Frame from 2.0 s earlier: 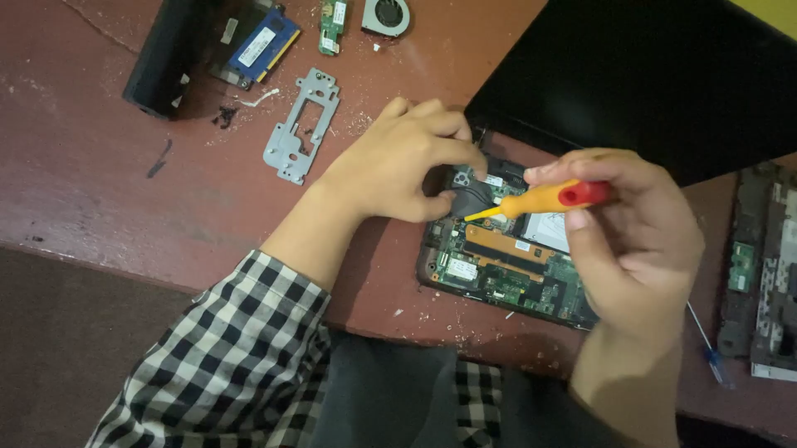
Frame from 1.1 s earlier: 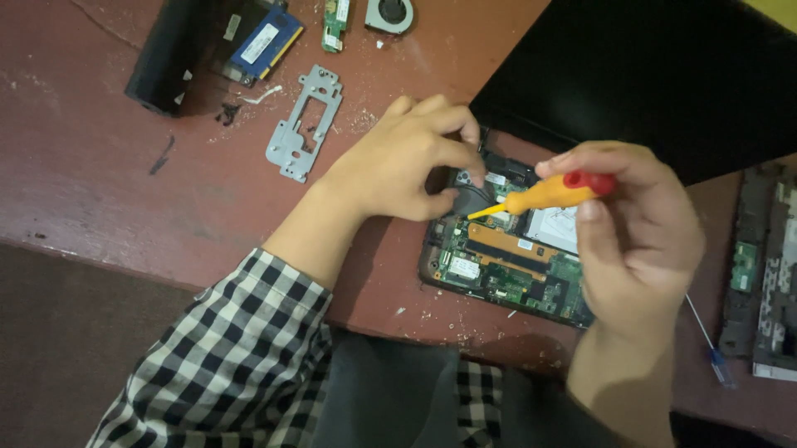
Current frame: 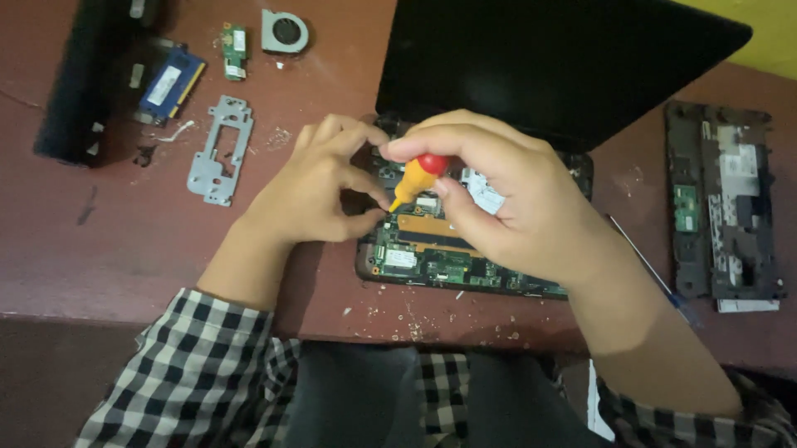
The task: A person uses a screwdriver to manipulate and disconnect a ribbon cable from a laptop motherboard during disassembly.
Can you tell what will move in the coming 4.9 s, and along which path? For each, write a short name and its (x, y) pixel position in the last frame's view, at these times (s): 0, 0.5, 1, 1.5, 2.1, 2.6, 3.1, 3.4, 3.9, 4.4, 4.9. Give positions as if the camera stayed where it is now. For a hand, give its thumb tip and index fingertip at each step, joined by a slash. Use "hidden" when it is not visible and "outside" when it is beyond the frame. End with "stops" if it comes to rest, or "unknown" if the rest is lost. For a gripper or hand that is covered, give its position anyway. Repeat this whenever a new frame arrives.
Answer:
yellow screwdriver with red cap: (415, 180) (406, 179) (411, 190) (427, 181) (622, 226) (613, 234) (605, 240) (598, 241) (613, 230) stops
left hand: (379, 214)/(388, 211) (379, 215)/(388, 210) (381, 216)/(392, 211) (382, 216)/(388, 213) (390, 205)/(371, 213) (390, 206)/(398, 198) (378, 214)/(394, 207) (378, 199)/(363, 187) (124, 195)/(106, 192) (295, 137)/(303, 145) (273, 101)/(267, 120)
right hand: (437, 176)/(391, 149) (440, 170)/(383, 157) (424, 190)/(393, 173) (451, 175)/(422, 163) (674, 244)/(700, 218) (652, 252)/(680, 236) (644, 261)/(672, 243) (633, 262)/(667, 243) (651, 254)/(674, 230) (668, 251)/(672, 236) (668, 247)/(669, 231)

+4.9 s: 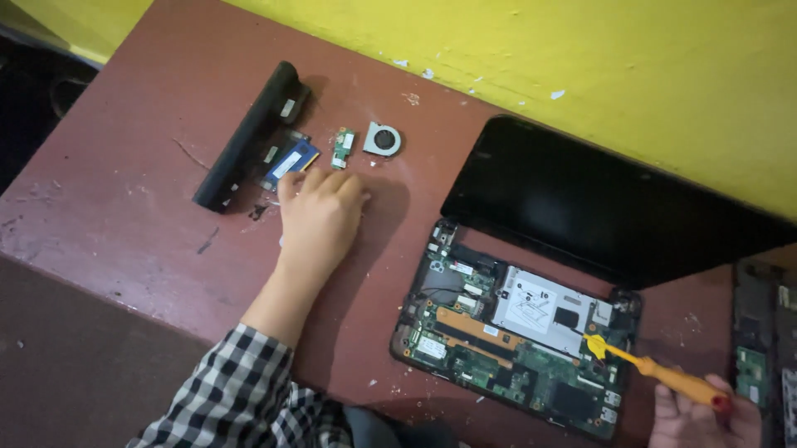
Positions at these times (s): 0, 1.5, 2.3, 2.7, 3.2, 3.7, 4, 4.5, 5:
yellow screwdriver with red cap: (660, 372) (707, 387) (690, 411) (656, 405) (665, 413) (637, 429) stops
left hand: (360, 190)/(351, 204) (410, 303)/(408, 301) (401, 286)/(396, 288) (418, 305)/(405, 311) (420, 323)/(417, 322) (426, 382)/(435, 313) stops
right hand: (721, 413)/(724, 394) (755, 424)/(785, 423) (763, 447)/(772, 431) (722, 442)/(736, 408) outside/(755, 424) outside/(701, 424) (643, 447)/(689, 418) (641, 443)/(686, 415) (642, 444)/(691, 421)

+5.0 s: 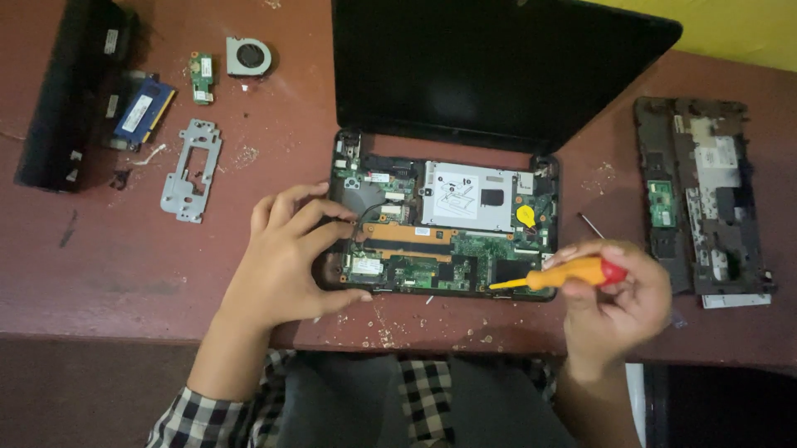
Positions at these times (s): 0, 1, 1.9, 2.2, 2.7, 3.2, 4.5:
yellow screwdriver with red cap: (560, 276) (555, 311) (528, 320) (536, 318) (552, 317) (542, 308) (548, 305)
left hand: (371, 301)/(357, 236) (354, 276)/(341, 273) (382, 352)/(350, 301) (393, 361)/(352, 303) (394, 356)/(345, 298) stops
right hand: (569, 287)/(607, 252) (584, 327)/(588, 325) (531, 338)/(545, 315) (553, 332)/(552, 314) (589, 335)/(575, 316) (580, 338)/(566, 316) (589, 351)/(571, 306)

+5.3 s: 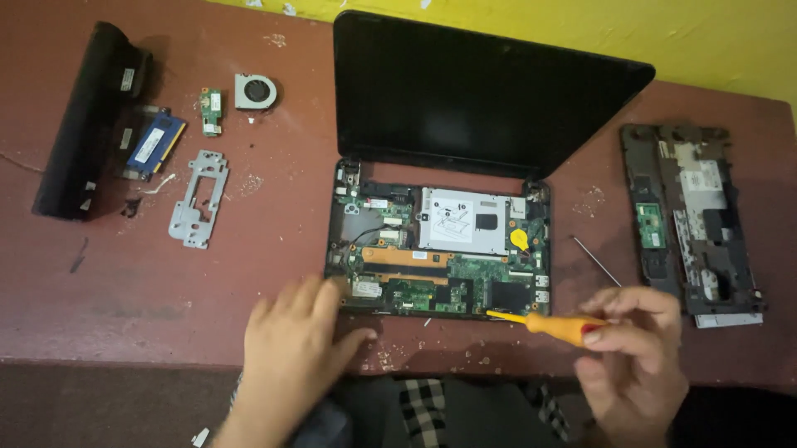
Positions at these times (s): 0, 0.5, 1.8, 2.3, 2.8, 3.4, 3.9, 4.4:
yellow screwdriver with red cap: (553, 326) (547, 315) (545, 310) (554, 373) (553, 368) (613, 314) (606, 306) (606, 304)
tiny black screw: hidden (484, 309) (484, 309) (447, 362) (433, 351) hidden hidden hidden
left hand: (370, 334)/(338, 296) (381, 322)/(343, 234) (379, 322)/(344, 240) (449, 398)/(439, 326) (432, 362)/(425, 347) (223, 178)/(238, 168) (236, 150)/(235, 151) (233, 206)/(255, 186)
right hand: (591, 359)/(589, 341) (567, 323)/(579, 312) (555, 321)/(561, 306) (601, 402)/(635, 386) (601, 401)/(633, 387) (655, 332)/(684, 335) (646, 327)/(674, 329) (645, 322)/(674, 326)

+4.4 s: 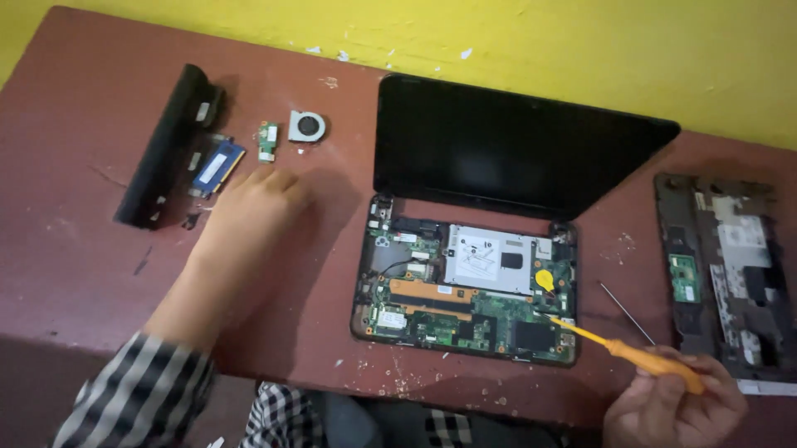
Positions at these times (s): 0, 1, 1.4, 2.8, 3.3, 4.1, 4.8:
yellow screwdriver with red cap: (630, 353) (628, 353) (630, 353) (628, 352) (625, 351) (569, 346) (555, 324)
left hand: (275, 226)/(296, 209) (284, 265)/(288, 257) (191, 239)/(194, 239) (202, 252)/(214, 247) (196, 259)/(209, 244) (385, 350)/(384, 303) (379, 331)/(363, 263)
right hand: (672, 376)/(703, 384) (675, 369)/(704, 376) (674, 371)/(704, 378) (673, 377)/(698, 381) (668, 371)/(700, 375) (599, 374)/(629, 363) (584, 346)/(621, 334)

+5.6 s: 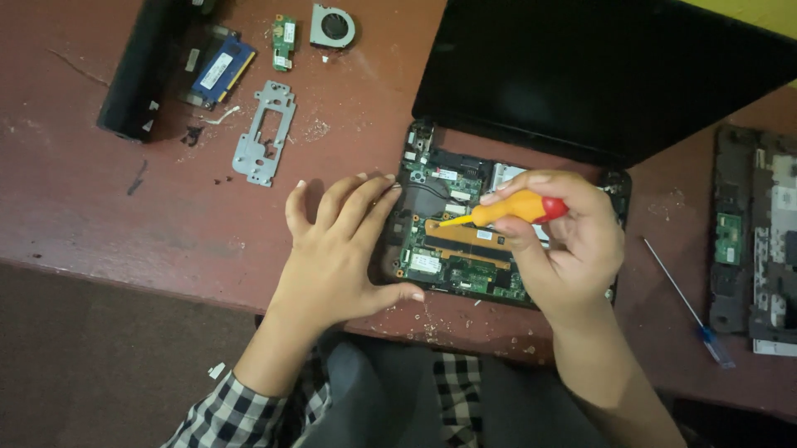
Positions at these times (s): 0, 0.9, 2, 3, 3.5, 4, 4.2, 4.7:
yellow screwdriver with red cap: (506, 212) (507, 234) (503, 232) (479, 257) (482, 249) (491, 249) (480, 244) (479, 240)
left hand: (429, 296)/(392, 190) (430, 293)/(413, 239) (429, 293)/(412, 239) (430, 295)/(414, 235) (430, 294)/(413, 238) (430, 294)/(413, 238) (429, 293)/(413, 238) (433, 289)/(424, 256)
right hand: (501, 219)/(528, 185) (497, 247)/(524, 204) (489, 244)/(518, 206) (475, 270)/(461, 273) (522, 262)/(474, 240) (504, 245)/(466, 236) (468, 240)/(455, 204) (481, 228)/(460, 202)

